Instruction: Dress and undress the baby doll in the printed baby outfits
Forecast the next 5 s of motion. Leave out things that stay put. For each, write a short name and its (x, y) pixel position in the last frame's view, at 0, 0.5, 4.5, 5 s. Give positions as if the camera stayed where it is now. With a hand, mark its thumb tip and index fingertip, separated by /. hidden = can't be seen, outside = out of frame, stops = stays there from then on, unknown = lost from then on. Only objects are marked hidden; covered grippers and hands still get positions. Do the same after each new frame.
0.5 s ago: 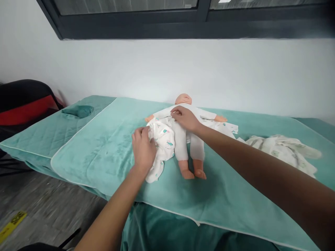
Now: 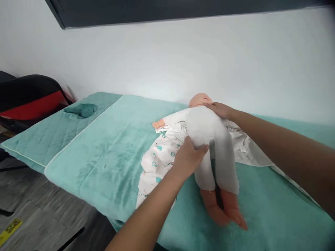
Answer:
baby doll: (205, 128) (150, 113) (149, 118) (149, 118)
left hand: (208, 145)/(194, 141) (150, 118)/(149, 118) unknown

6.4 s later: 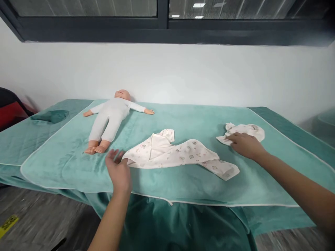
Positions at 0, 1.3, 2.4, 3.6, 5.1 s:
pale floral baby shirt: hidden (169, 164) (181, 147) (172, 141) (169, 139)
right hand: (233, 142)/(226, 140) (187, 162)/(184, 158) (213, 128)/(206, 128) (177, 126)/(174, 124) (169, 135)/(171, 128)

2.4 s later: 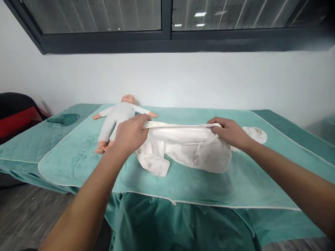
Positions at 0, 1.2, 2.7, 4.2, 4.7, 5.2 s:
pale floral baby shirt: (183, 146) (175, 143) (172, 140) stops
left hand: (145, 128)/(149, 122) (165, 130)/(164, 121) (138, 137)/(136, 131) (140, 141)/(144, 141) stops
right hand: (214, 129)/(207, 129) (180, 128)/(177, 126) (173, 137)/(174, 130) (190, 132)/(191, 127) (203, 126)/(206, 128) (179, 132)/(180, 131)

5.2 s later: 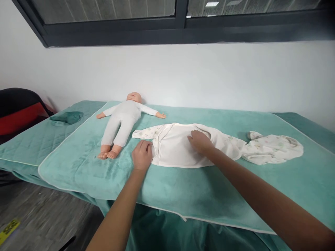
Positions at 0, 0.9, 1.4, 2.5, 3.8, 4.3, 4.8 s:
left hand: (148, 145)/(152, 146) (147, 146)/(151, 146) (147, 146)/(151, 146) (144, 146)/(148, 145) (144, 146)/(148, 145) (145, 146)/(148, 143) (130, 143)/(131, 134)
right hand: (190, 135)/(192, 135) (184, 132)/(191, 127) (170, 137)/(170, 132) (183, 176)/(178, 160) (209, 162)/(209, 162) (182, 140)/(187, 132) (167, 126)/(170, 121)

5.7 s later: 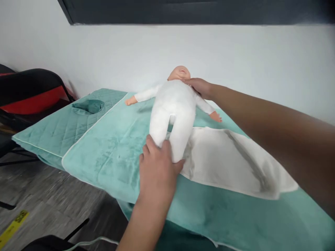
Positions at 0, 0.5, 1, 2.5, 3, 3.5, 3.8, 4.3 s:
baby doll: (175, 103) (242, 152) (229, 150) (248, 155) (237, 151) (239, 150) (230, 148) (231, 151)
pale floral baby shirt: (228, 160) (228, 160) (262, 171) (201, 155) (196, 152) (195, 154) (192, 157) (213, 162)
left hand: (179, 160)/(167, 149) (270, 236)/(242, 207) (211, 170)/(211, 161) (198, 142)/(197, 140) (192, 138)/(189, 137) (199, 142)/(197, 137) (207, 132)/(208, 131) (242, 158)/(249, 148)
right hand: (182, 80)/(180, 88) (242, 119)/(238, 113) (225, 115)/(221, 113) (199, 135)/(197, 133) (260, 143)/(258, 143) (254, 146)/(255, 134) (246, 151)/(248, 134) (244, 150)/(245, 134)

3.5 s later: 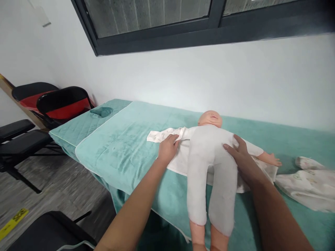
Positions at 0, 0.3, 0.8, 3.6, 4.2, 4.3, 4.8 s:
baby doll: (211, 148) (201, 145) (202, 148) (195, 146) (198, 147) stops
pale floral baby shirt: (181, 153) (177, 155) (185, 157) (217, 157) (205, 147) (203, 146) (198, 147)
left hand: (179, 140)/(179, 136) (184, 131)/(186, 131) (192, 147)/(201, 140) (232, 144)/(231, 134) (203, 123)/(218, 119) (202, 123)/(209, 123) (177, 129)/(179, 129)
right hand: (224, 144)/(234, 135) (214, 147)/(225, 135) (214, 148)/(223, 135) unknown

